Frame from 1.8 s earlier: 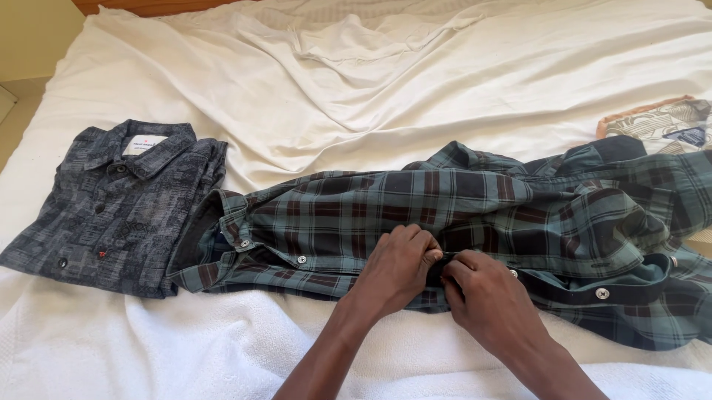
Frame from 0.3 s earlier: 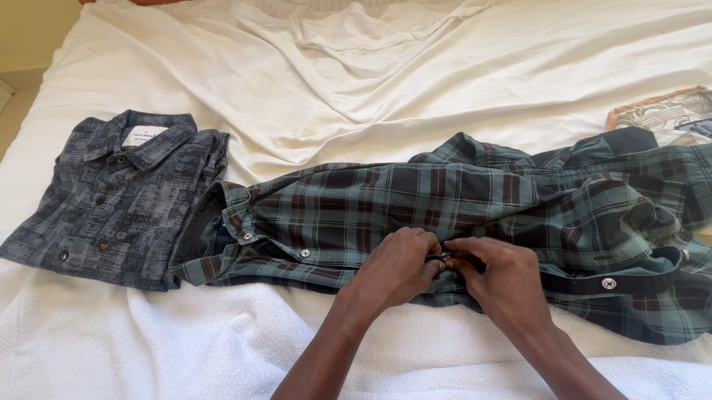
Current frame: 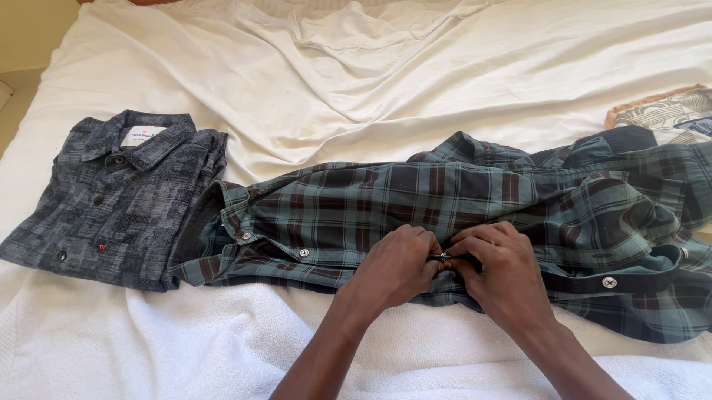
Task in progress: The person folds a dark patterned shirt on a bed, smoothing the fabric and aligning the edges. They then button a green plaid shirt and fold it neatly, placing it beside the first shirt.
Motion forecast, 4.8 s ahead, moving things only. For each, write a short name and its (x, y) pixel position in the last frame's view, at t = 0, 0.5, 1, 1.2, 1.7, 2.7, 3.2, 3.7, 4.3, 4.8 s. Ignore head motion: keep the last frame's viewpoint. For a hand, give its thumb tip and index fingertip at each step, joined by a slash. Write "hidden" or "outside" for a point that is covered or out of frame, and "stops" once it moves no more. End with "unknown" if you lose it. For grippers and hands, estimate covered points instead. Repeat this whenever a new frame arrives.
green plaid shirt: (456, 220) (458, 222) (452, 220) (454, 217) (451, 214) (408, 210) (411, 215) (423, 215) (415, 222) (421, 226)
left hand: (438, 269)/(429, 261) (437, 273)/(426, 263) (431, 278)/(428, 255) (376, 212)/(373, 201) (250, 209)/(216, 218) (427, 272)/(445, 227) (428, 268)/(447, 234) (422, 268)/(449, 235) (463, 260)/(463, 249) (465, 257)/(461, 255)
right hand: (457, 266)/(455, 252) (456, 266)/(451, 252) (449, 266)/(446, 249) (449, 264)/(448, 245) (452, 277)/(464, 245) (627, 194)/(624, 185) (623, 255)/(617, 222) outside (475, 285)/(472, 267) (477, 279)/(480, 268)

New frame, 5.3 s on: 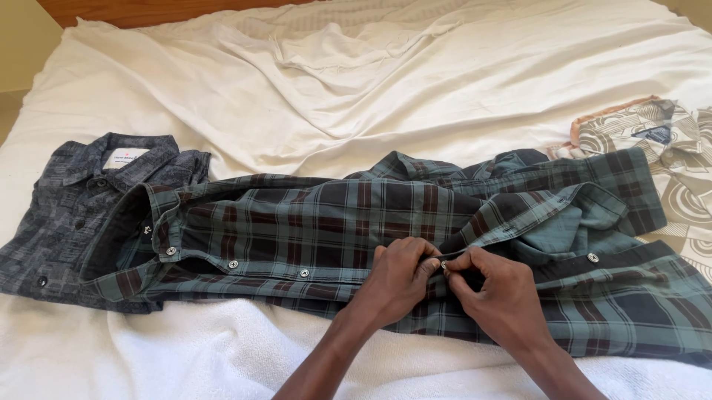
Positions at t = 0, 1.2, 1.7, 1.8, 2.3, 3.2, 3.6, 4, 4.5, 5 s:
green plaid shirt: (389, 230) (391, 227) (392, 232) (391, 231) (388, 235) (388, 241) (394, 238) (391, 240) (389, 241) (385, 244)
left hand: (437, 262)/(433, 263) (439, 274)/(444, 253) (441, 292)/(441, 248) (438, 293)/(440, 260) (443, 297)/(437, 268) (493, 249)/(487, 243) (477, 240)/(485, 234) (497, 242)/(491, 233) (498, 243)/(496, 235) (496, 254)/(492, 245)
right hand: (450, 276)/(451, 266) (455, 274)/(459, 263) (454, 282)/(446, 262) (454, 284)/(445, 264) (492, 266)/(495, 251) (517, 267)/(518, 254) (511, 261)/(523, 253) (513, 253)/(520, 248) stops

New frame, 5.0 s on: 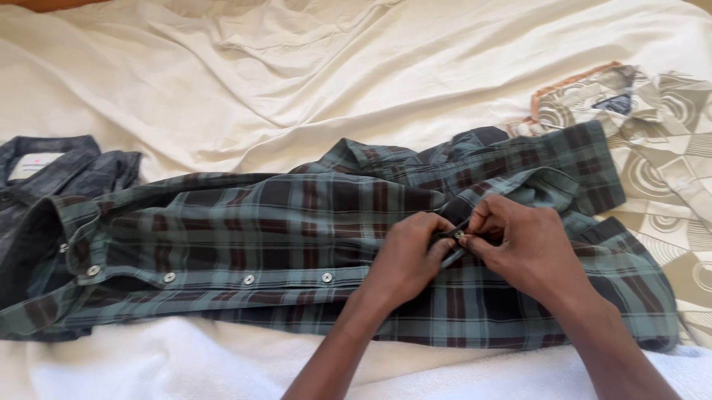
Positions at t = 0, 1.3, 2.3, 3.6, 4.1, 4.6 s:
left hand: (451, 243)/(447, 233) (449, 245)/(450, 232) (498, 262)/(496, 235) (495, 207)/(487, 207) (504, 218)/(498, 213) (514, 231)/(500, 222)
right hand: (465, 240)/(474, 229) (463, 240)/(464, 226) (537, 250)/(540, 241) (529, 228)/(524, 218) (525, 230)/(529, 220) (523, 230)/(513, 209)

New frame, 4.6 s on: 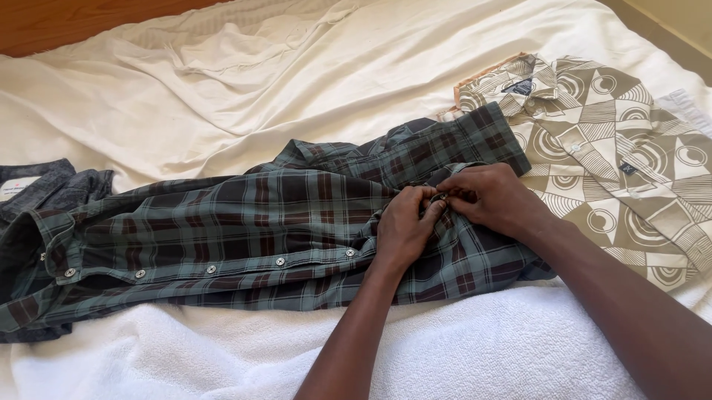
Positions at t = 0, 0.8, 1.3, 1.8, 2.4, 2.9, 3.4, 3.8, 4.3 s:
green plaid shirt: (298, 229) (292, 226) (299, 233) (267, 92) (246, 153) (240, 165) (154, 166) (181, 149) (173, 3)
left hand: (443, 203)/(434, 198) (439, 211)/(435, 211) (194, 193)/(183, 173) outside (22, 273)/(58, 241) (224, 266)/(240, 191) (40, 230)/(48, 216) (127, 220)/(61, 219) outside
right hand: (450, 202)/(440, 184) (445, 192)/(448, 183) (459, 142)/(468, 114) outside (560, 192)/(548, 166) (372, 207)/(386, 136) (341, 261)/(331, 265) (326, 120)/(346, 107) (518, 31)/(512, 17)

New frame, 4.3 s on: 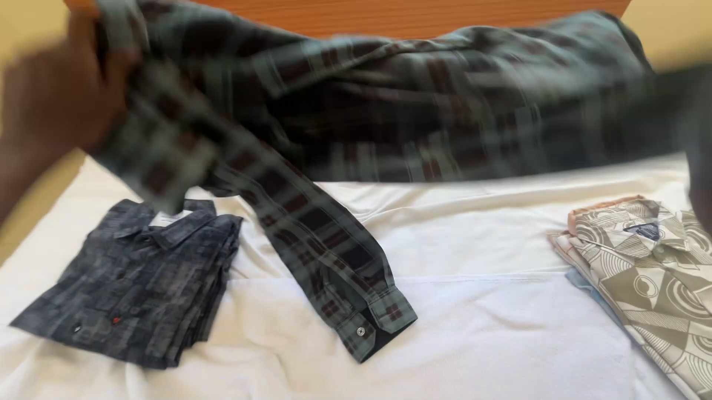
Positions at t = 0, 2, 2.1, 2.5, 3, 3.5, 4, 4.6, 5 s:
green plaid shirt: (367, 106) hidden (435, 262) (420, 256) (406, 249) (395, 254) (411, 232) (415, 234) (406, 236)
left hand: (154, 87)/(129, 71) (305, 347)/(288, 284) (297, 354)/(301, 302) unknown

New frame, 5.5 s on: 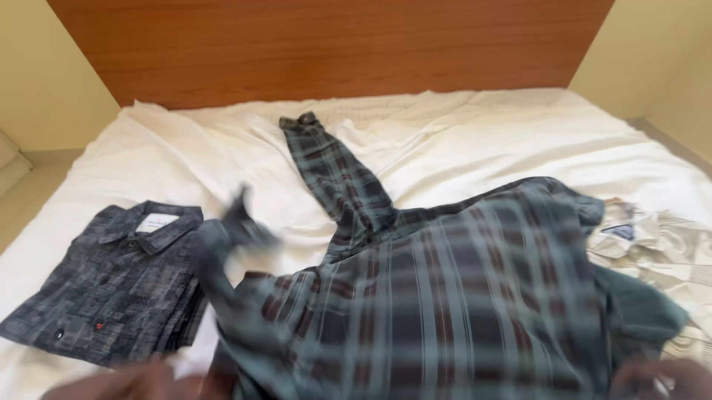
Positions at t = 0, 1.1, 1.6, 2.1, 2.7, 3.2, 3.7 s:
green plaid shirt: (434, 300) (419, 276) (420, 298) (427, 293) (449, 293) (439, 295) (417, 295)
left hand: (88, 288)/(114, 268) (259, 211)/(211, 191) (176, 297)/(163, 279) outside (324, 298)/(313, 295) (257, 259)/(250, 250) (217, 298)/(193, 275)
right hand: (667, 339)/(649, 336) (473, 315)/(469, 273) (486, 311)/(490, 294) (505, 302)/(503, 294) (576, 270)/(617, 256) (596, 256)/(613, 257) (619, 284)/(632, 291)

